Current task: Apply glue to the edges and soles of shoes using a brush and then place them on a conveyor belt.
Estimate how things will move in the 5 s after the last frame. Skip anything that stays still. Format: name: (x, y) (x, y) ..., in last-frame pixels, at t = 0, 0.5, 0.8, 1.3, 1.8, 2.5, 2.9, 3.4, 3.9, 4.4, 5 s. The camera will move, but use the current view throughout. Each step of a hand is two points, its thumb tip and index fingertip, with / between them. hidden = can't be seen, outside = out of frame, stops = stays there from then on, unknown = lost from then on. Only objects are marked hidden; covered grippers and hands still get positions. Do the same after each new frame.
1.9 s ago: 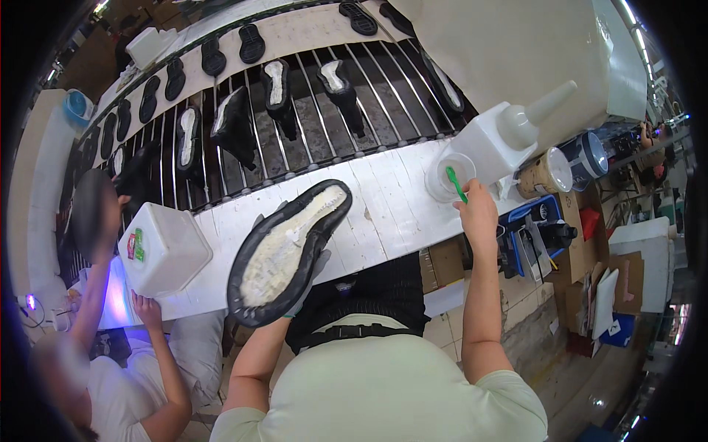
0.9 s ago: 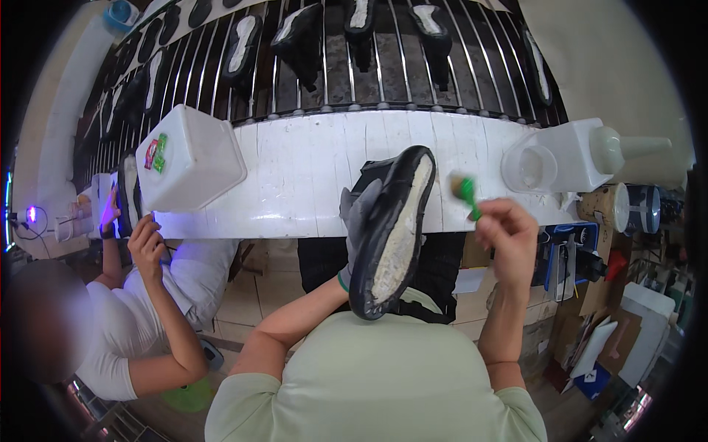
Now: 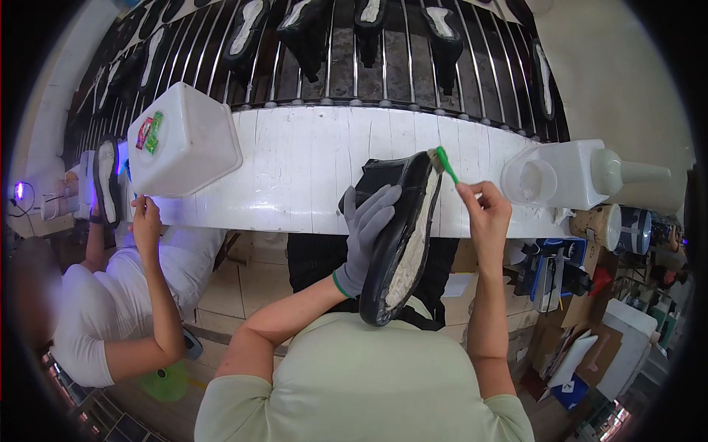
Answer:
green toothbrush: (451, 173) (441, 223) (430, 267) (434, 255) (439, 263) (458, 165) (508, 171) (539, 206) (539, 212) stops
black ankle boot: (400, 232) (400, 229) (400, 233) (399, 226) (403, 222) (415, 163) (390, 146) (360, 144) stops
left hand: (411, 233)/(392, 210) (408, 225)/(394, 196) (418, 232)/(401, 190) (426, 237)/(408, 177) (423, 249)/(418, 180) (392, 206)/(423, 168) (386, 183)/(402, 125) (355, 239)/(365, 212) (342, 295)/(346, 283) (353, 287)/(351, 276) (299, 297)/(297, 289)
right hand: (461, 187)/(465, 195) (450, 236)/(456, 239) (440, 277)/(450, 274) (442, 261)/(451, 260) (443, 272)/(455, 263) (487, 170)/(506, 164) (529, 186)/(534, 182) (509, 245)/(515, 241) (421, 319)/(425, 300) (418, 285)/(421, 281) (457, 293)/(455, 282)

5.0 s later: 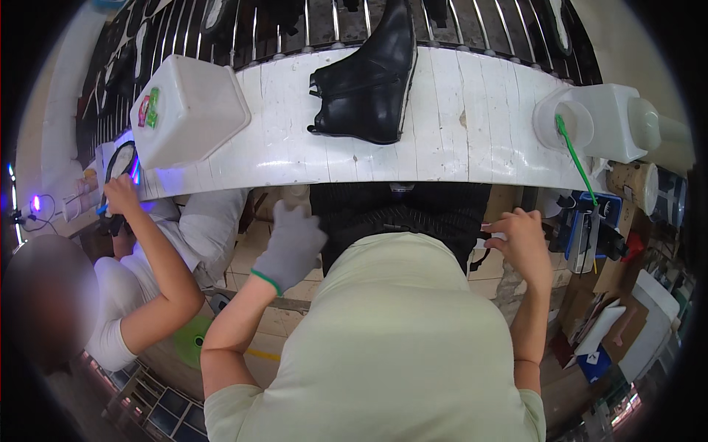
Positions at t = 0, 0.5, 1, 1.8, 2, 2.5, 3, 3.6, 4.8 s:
green toothbrush: (576, 159) (576, 159) (576, 159) (576, 159) (576, 159) (561, 142) (565, 145) (606, 60) (520, 135)
black ankle boot: (373, 86) (373, 86) (373, 86) (373, 86) (373, 86) (365, 84) (363, 72) (353, 129) (398, 119)
left hand: (321, 253)/(318, 245) (382, 234)/(382, 231) (398, 224)/(396, 220) (361, 217)/(375, 201) (369, 245)/(395, 226) (388, 55)/(370, 49) (318, 67)/(340, 42) (340, 77)/(415, 91) (427, 115)/(349, 96)
right hand: (489, 246)/(487, 234) (450, 246)/(438, 242) (434, 235)/(436, 233) (461, 236)/(452, 224) (476, 213)/(466, 195) (566, 160)/(576, 157) (561, 159)/(568, 154) (613, 75)/(600, 51) (529, 157)/(534, 144)

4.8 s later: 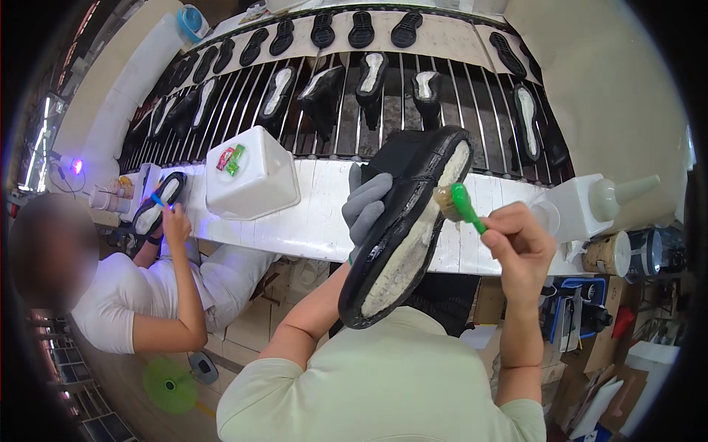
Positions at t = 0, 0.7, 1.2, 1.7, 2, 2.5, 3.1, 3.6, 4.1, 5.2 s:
green toothbrush: (476, 221) (474, 235) (467, 230) (459, 212) (467, 236) (481, 226) (489, 251) (546, 237) (556, 234) (513, 207)
black ankle boot: (407, 215) (419, 209) (413, 214) (416, 208) (429, 217) (444, 248) (429, 228) (385, 223) (405, 219) (456, 227)
left hand: (424, 213)/(386, 195) (421, 210)/(410, 206) (431, 208)/(406, 177) (433, 217)/(420, 172) (439, 226)/(429, 176) (436, 293)/(447, 241) (412, 212)/(429, 199) (398, 199)/(425, 195) (402, 191)/(429, 200) (464, 229)/(454, 183)
right hand: (480, 232)/(482, 224) (480, 244)/(485, 246) (470, 237)/(478, 237) (470, 231)/(471, 232) (471, 245)/(475, 237) (496, 228)/(504, 215) (503, 254)/(504, 249) (548, 246)/(554, 248) (554, 238)/(552, 232) (516, 215)/(524, 211)

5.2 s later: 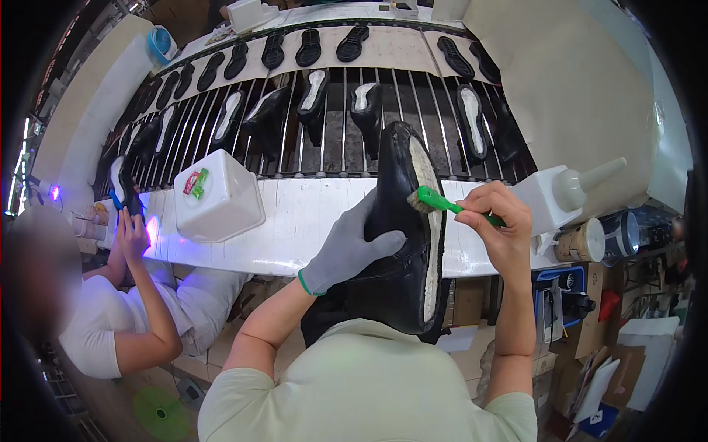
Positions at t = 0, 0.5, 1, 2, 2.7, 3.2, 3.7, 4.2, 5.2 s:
green toothbrush: (454, 208) (460, 156) (462, 203) (448, 221) (445, 228) (449, 243) (454, 265) (453, 255) (445, 247)
black ankle boot: (398, 234) (408, 230) (410, 242) (388, 212) (393, 228) (395, 231) (394, 246) (397, 278) (389, 273)
left hand: (401, 236)/(393, 190) (414, 261)/(401, 186) (406, 257)/(403, 202) (370, 184)/(372, 171) (382, 203)/(384, 188) (385, 199)/(389, 190) (390, 197)/(403, 209) (430, 263)/(441, 247) (419, 250)/(429, 239)
right hand: (457, 217)/(466, 211) (467, 170)/(472, 171) (469, 210)/(477, 204) (459, 224)/(463, 226) (453, 234)/(460, 229) (460, 245)/(464, 238) (463, 273)/(470, 256) (459, 264)/(463, 247) (451, 258)/(459, 242)

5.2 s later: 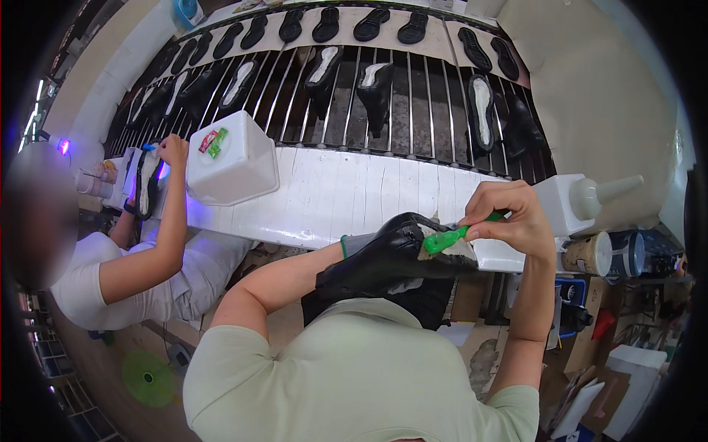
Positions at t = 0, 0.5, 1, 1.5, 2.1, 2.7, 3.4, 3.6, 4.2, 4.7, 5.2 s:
green toothbrush: (459, 232) (495, 154) (501, 150) (449, 223) (431, 237) (515, 219) (537, 220) (546, 223) (536, 141) (529, 115) (576, 154)
black ankle boot: (396, 254) (412, 195) (405, 189) (407, 181) (398, 187) (379, 207) (366, 171) (389, 124) (360, 94) stops
left hand: (429, 234)/(440, 224) (384, 153)/(407, 153) (407, 213)/(395, 209) (406, 191)/(402, 186) (398, 186)/(402, 164) (388, 232)/(377, 165) (359, 188)/(380, 169) (393, 140)/(398, 117) (395, 111)/(368, 86) (357, 172)/(342, 137) (430, 188)/(432, 157)
right hand: (464, 244)/(473, 229) (493, 175)/(495, 172) (505, 166)/(508, 163) (450, 231)/(456, 224) (440, 239)/(450, 235) (508, 233)/(510, 230) (538, 225)/(532, 225) (547, 229)/(541, 229) (517, 143)/(543, 146) (512, 126)/(529, 121) (543, 156)/(565, 136)

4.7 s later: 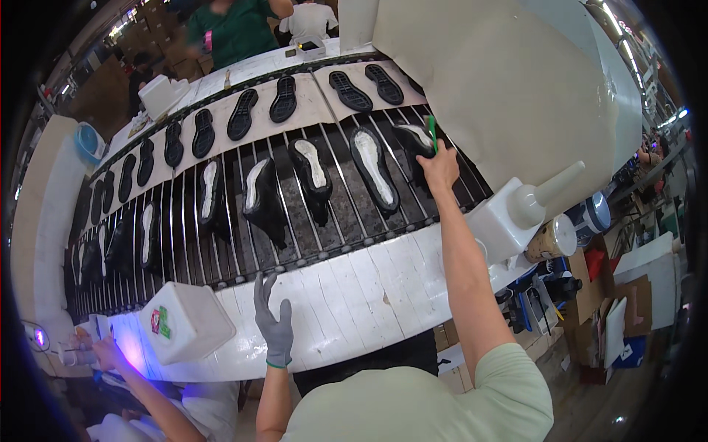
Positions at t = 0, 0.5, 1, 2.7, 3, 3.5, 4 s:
green toothbrush: (434, 138) (498, 197) (483, 264) (398, 327) (398, 292) (399, 302) (406, 355)
black ankle boot: (418, 151) (432, 190) (311, 316) (375, 339) (376, 340) (375, 343) (375, 347)
left hand: (287, 301)/(258, 274) (359, 292)/(348, 260) (339, 329)/(321, 309) (386, 340)/(362, 338) (381, 340)/(365, 337) (384, 339)/(363, 337) (386, 341)/(363, 328)
right hand: (420, 159)/(436, 144) (461, 217)/(479, 184) (491, 275)/(496, 271) (408, 334)/(410, 333) (408, 300)/(413, 304) (408, 309)/(415, 313) (409, 358)/(416, 353)

